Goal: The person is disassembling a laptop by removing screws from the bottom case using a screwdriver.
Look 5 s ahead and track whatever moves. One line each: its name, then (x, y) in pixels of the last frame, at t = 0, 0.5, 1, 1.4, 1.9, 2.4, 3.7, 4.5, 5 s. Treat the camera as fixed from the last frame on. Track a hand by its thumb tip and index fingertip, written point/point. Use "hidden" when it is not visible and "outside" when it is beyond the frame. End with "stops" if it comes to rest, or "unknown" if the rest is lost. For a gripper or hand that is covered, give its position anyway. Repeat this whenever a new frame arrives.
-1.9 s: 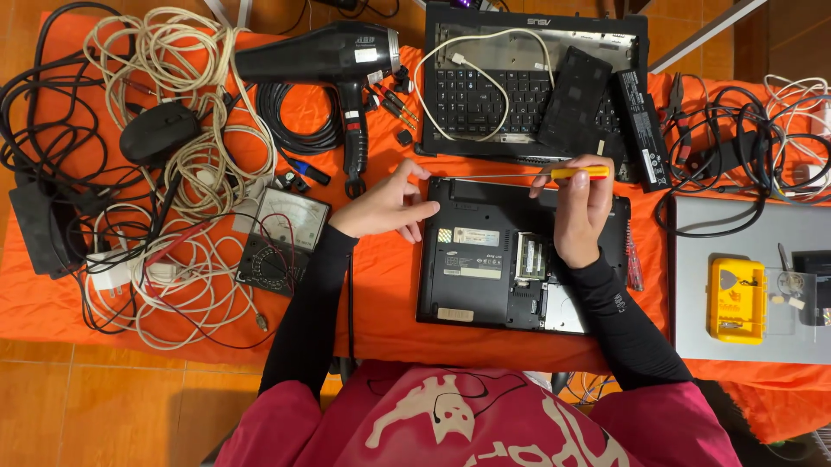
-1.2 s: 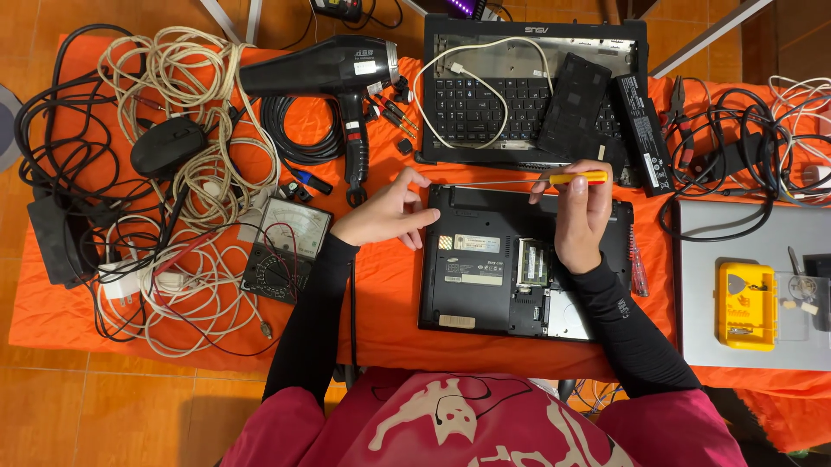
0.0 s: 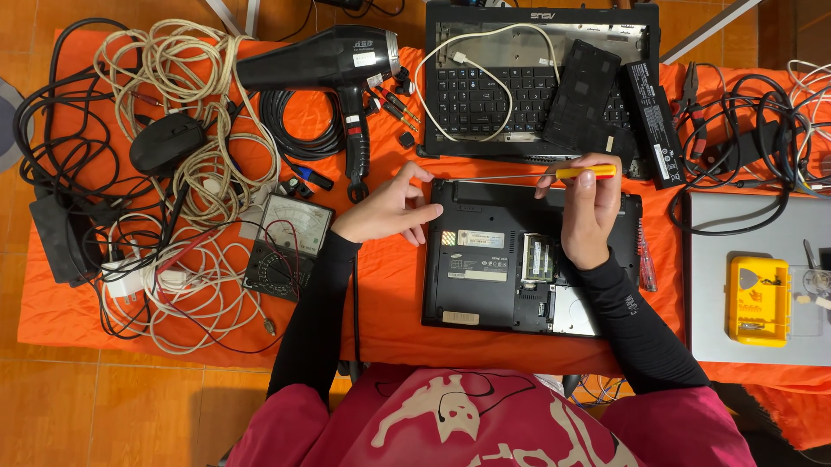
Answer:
yellow-handled screwdriver: (557, 174) (557, 174) (558, 173) (559, 173) (559, 173) (561, 174) (547, 181) (542, 186) (539, 184)
right hand: (585, 173)/(576, 165) (585, 174)/(576, 166) (588, 172)/(578, 164) (588, 172)/(578, 165) (588, 172)/(579, 165) (589, 173)/(579, 166) (575, 178)/(568, 177) (566, 182)/(560, 177) (563, 181)/(556, 176)

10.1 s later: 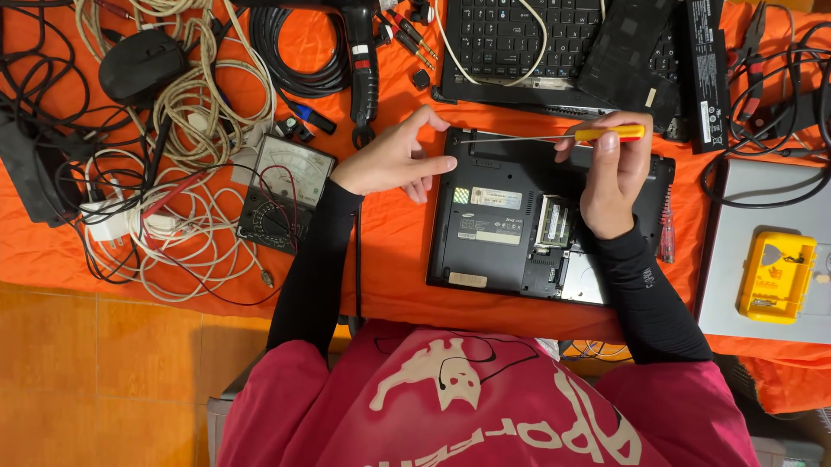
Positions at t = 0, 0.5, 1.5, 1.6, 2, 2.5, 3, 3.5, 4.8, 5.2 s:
right hand: (608, 134)/(599, 132) (608, 131)/(598, 130) (601, 136)/(592, 135) (600, 136)/(590, 135) (603, 133)/(595, 131) (604, 135)/(595, 133) (600, 134)/(596, 125) (596, 134)/(594, 127) (608, 107)/(595, 118) (599, 108)/(588, 115)

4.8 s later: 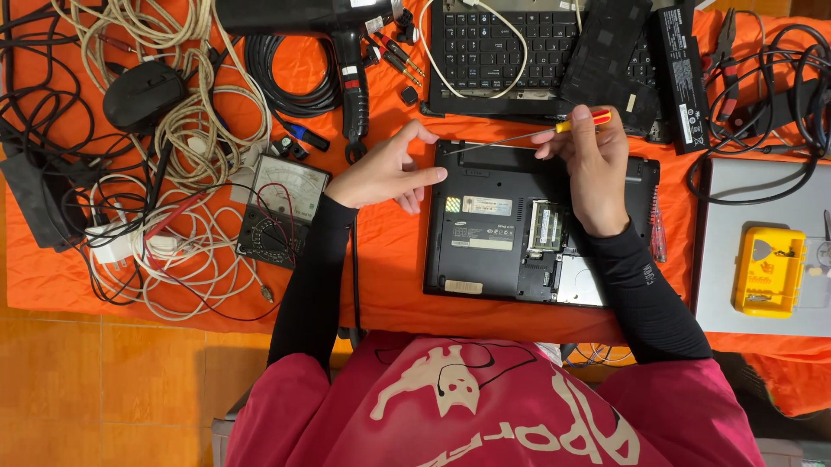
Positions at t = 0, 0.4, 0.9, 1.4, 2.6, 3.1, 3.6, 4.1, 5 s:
yellow-handled screwdriver: (554, 128) (550, 127) (542, 130) (558, 124) (509, 99) (493, 109) (483, 113) (483, 111) (470, 96)
left hand: (442, 174)/(434, 144) (443, 172)/(434, 141) (441, 175)/(434, 145) (441, 174)/(433, 144) (437, 170)/(431, 139) (437, 169)/(431, 138) (439, 167)/(432, 136) (438, 166)/(431, 136) (437, 158)/(430, 127)
right hand: (584, 110)/(573, 121) (575, 111)/(566, 119) (570, 117)/(558, 122) (586, 118)/(583, 113) (523, 87)/(530, 87) (490, 93)/(502, 100) (479, 97)/(492, 100) (481, 93)/(494, 97) (471, 96)/(463, 26)

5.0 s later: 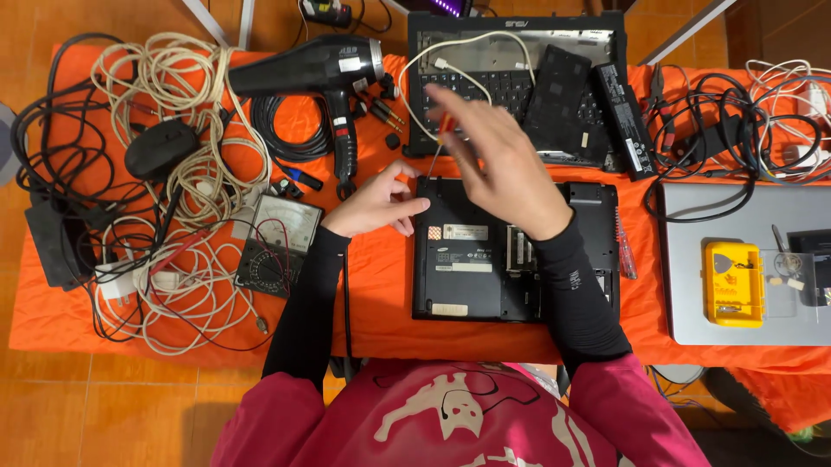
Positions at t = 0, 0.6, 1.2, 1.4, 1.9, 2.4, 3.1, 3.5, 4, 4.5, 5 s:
yellow-handled screwdriver: (441, 140) (434, 146) (432, 150) (435, 146) (433, 147) (429, 147) (425, 154) stops
right hand: (443, 141)/(431, 89) (435, 151)/(415, 108) (429, 149)/(416, 125) (432, 145)/(414, 111) (434, 148)/(413, 107) (428, 150)/(409, 114) (422, 158)/(405, 132) stops

